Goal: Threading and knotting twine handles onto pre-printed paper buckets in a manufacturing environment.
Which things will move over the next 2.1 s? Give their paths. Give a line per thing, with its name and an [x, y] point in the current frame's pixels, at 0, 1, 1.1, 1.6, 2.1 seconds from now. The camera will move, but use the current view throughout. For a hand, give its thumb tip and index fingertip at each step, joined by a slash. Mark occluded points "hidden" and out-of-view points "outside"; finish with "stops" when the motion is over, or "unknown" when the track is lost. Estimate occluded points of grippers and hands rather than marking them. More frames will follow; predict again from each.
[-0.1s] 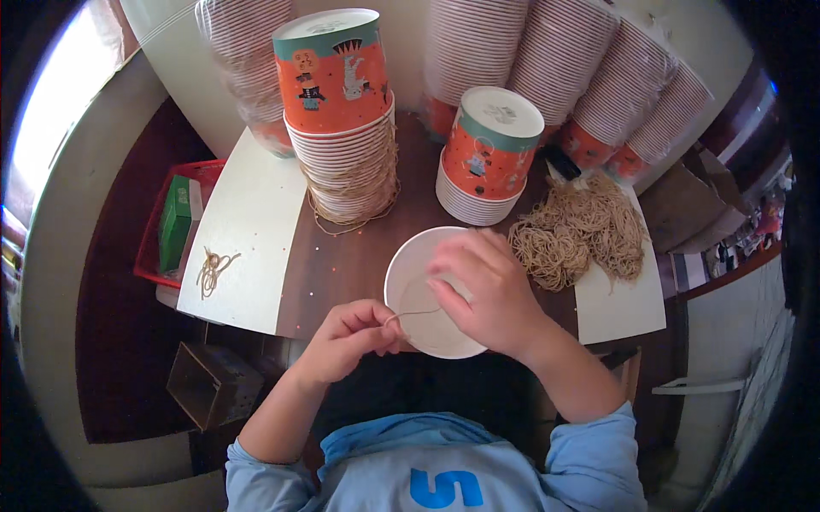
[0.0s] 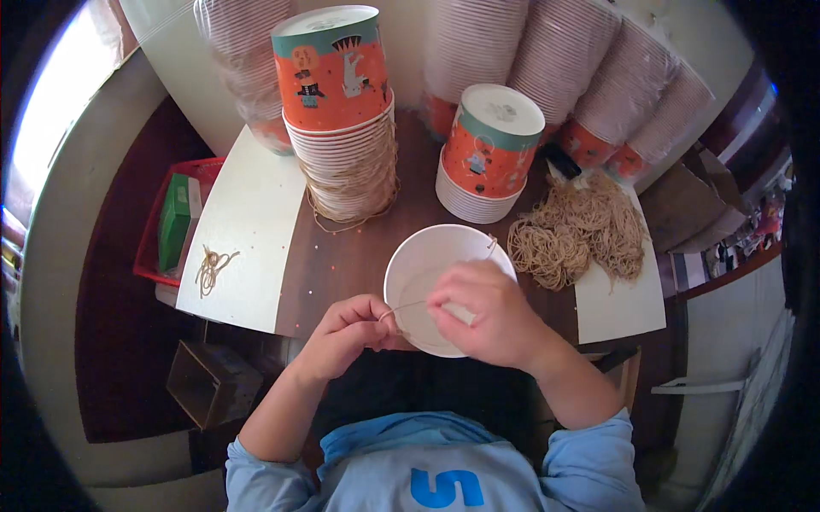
paper bucket with white interior: [448, 289] [448, 286] [447, 287] [432, 262] [406, 253]
piece of tan twine: [407, 306] [415, 308] [414, 309] [401, 325] [396, 323]
right hand: [439, 311]/[435, 295] [429, 327]/[434, 327] [427, 337]/[433, 338] [424, 345]/[426, 338] [408, 330]/[395, 325]

